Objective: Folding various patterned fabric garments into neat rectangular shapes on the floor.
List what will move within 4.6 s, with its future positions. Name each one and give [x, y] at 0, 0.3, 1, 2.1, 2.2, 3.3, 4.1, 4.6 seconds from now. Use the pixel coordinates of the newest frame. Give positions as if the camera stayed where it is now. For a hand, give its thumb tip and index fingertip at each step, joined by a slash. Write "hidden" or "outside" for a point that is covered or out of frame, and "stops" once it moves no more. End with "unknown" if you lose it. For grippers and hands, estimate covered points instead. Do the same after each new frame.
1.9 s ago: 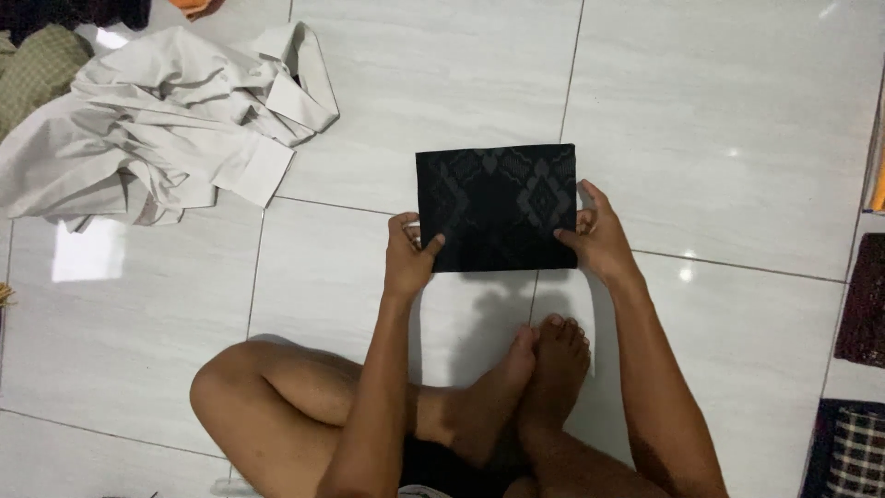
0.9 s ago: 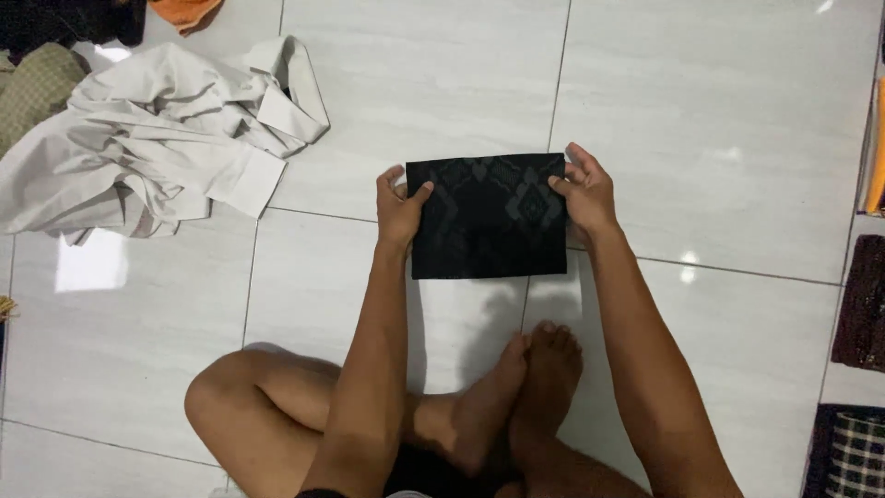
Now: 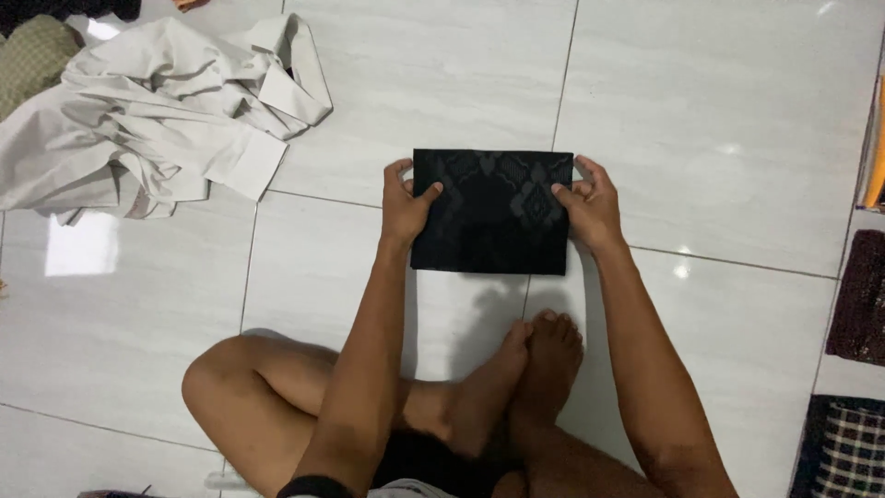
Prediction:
left hand: [439, 184]/[410, 161] [444, 194]/[392, 142] [467, 226]/[444, 194] [486, 218]/[455, 175] [484, 235]/[454, 190] [469, 254]/[448, 234] [499, 233]/[504, 189] [496, 193]/[481, 151]
right hand: [560, 187]/[581, 160] [570, 184]/[590, 154] [527, 222]/[544, 188] [532, 211]/[569, 181] [534, 218]/[573, 198] [492, 296]/[497, 293] [510, 224]/[538, 183] [507, 201]/[538, 162]

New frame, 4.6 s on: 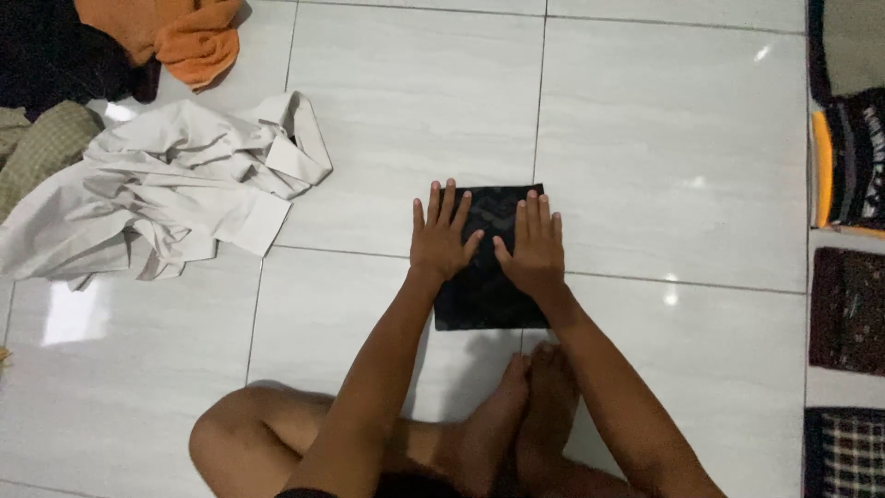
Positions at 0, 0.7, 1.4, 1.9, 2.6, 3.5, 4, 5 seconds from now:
black patterned folded cloth: [489, 257] [547, 262] [575, 260] [583, 245] [571, 250] stops
brown floral batik folded cloth: [849, 310] [849, 310] [849, 310] [849, 310] [849, 310] [829, 299] [812, 295] [640, 325]
left hand: [485, 233]/[469, 195] [545, 275]/[530, 226] [565, 227]/[552, 232] [609, 349]/[608, 352] [571, 250]/[567, 212] [599, 287]/[605, 253] [661, 335]/[672, 314] [701, 352]/[668, 323]
right hand: [495, 239]/[520, 203] [589, 266]/[609, 249] [642, 289]/[643, 272] [650, 290]/[660, 282] [579, 250]/[595, 217] [826, 362]/[811, 369] [862, 349]/[834, 355] [781, 364]/[748, 351]

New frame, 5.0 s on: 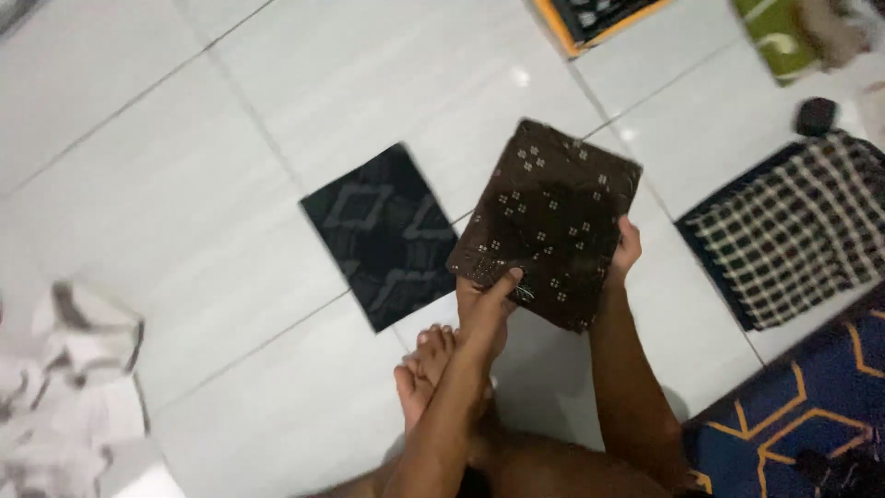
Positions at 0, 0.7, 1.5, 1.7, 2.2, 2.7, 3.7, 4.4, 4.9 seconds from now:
brown floral batik folded cloth: [548, 223] [362, 231] [371, 235] [375, 236] [380, 233] [373, 243] [246, 324] [358, 241] [371, 242]
left hand: [522, 265]/[493, 252] [324, 305]/[350, 304] [353, 279]/[363, 287] [359, 281]/[361, 295] [360, 281]/[364, 286] [354, 283]/[354, 285] [226, 355]/[235, 341] [351, 284]/[338, 266] [363, 279]/[360, 289]
right hand: [623, 207]/[592, 214] [394, 190]/[412, 158] [409, 204]/[431, 202] [408, 199]/[429, 207] [420, 195]/[437, 201] [405, 206]/[421, 200] [313, 294]/[327, 267] [389, 226]/[407, 213] [402, 230]/[415, 227]

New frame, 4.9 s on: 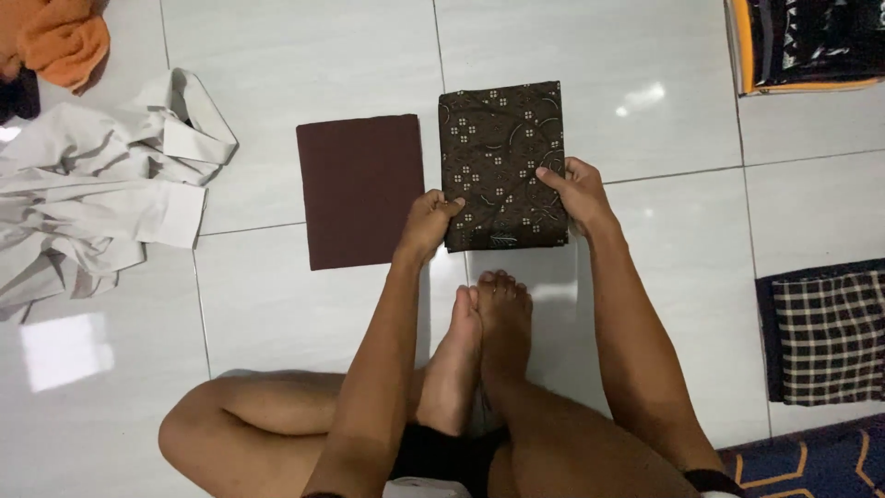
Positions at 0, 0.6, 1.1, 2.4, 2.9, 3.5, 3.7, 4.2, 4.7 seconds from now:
brown floral batik folded cloth: [503, 166] [505, 168] [503, 164] [503, 156] [372, 156] [355, 179] [352, 178] [356, 178] [367, 178]
left hand: [460, 201]/[453, 210] [468, 198]/[453, 194] [471, 183]/[434, 169] [476, 178]/[456, 163] [330, 212]/[309, 167] [313, 208]/[303, 192] [307, 214]/[297, 188] [311, 194]/[316, 197] [326, 202]/[331, 220]
right hand: [535, 169]/[542, 173] [532, 171]/[542, 172] [529, 168]/[562, 162] [537, 168]/[542, 150] [420, 177]/[439, 142] [403, 192]/[415, 159] [411, 195]/[420, 159] [396, 187]/[405, 172] [400, 195]/[409, 179]

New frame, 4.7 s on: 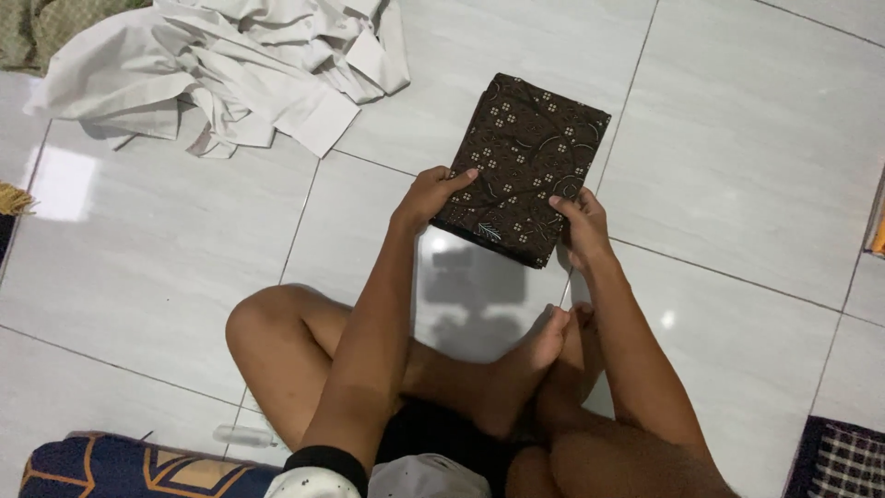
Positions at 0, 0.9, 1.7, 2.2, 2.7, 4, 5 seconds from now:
left hand: [475, 172]/[460, 190] [468, 207]/[443, 205] [469, 191]/[473, 199] [463, 203]/[464, 207] [471, 168]/[460, 164] [473, 197]/[451, 198] [486, 203]/[454, 189]
right hand: [550, 198]/[561, 187] [554, 197]/[577, 183] [570, 214]/[575, 215] [559, 228]/[562, 229] [560, 201]/[569, 191] [561, 186]/[558, 195] [562, 188]/[563, 192]

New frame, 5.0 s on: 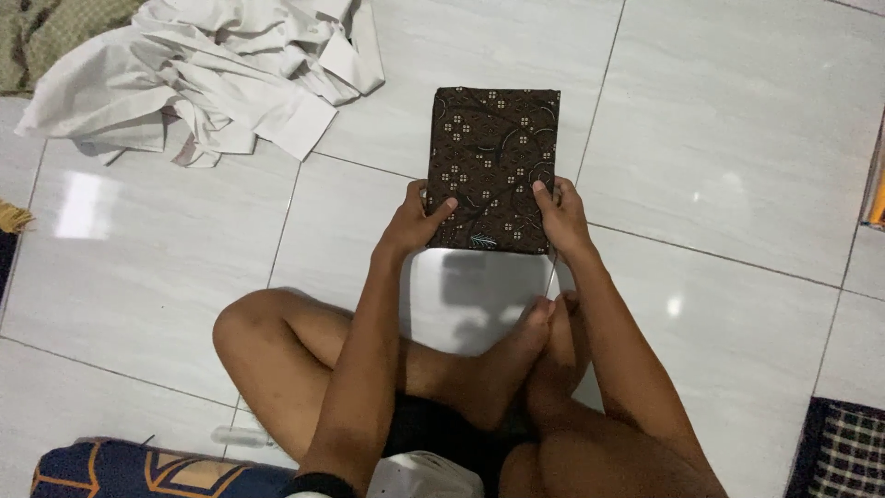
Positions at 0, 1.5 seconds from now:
left hand: [459, 198]/[430, 186] [484, 157]/[460, 109]
right hand: [538, 179]/[541, 183] [512, 165]/[555, 121]

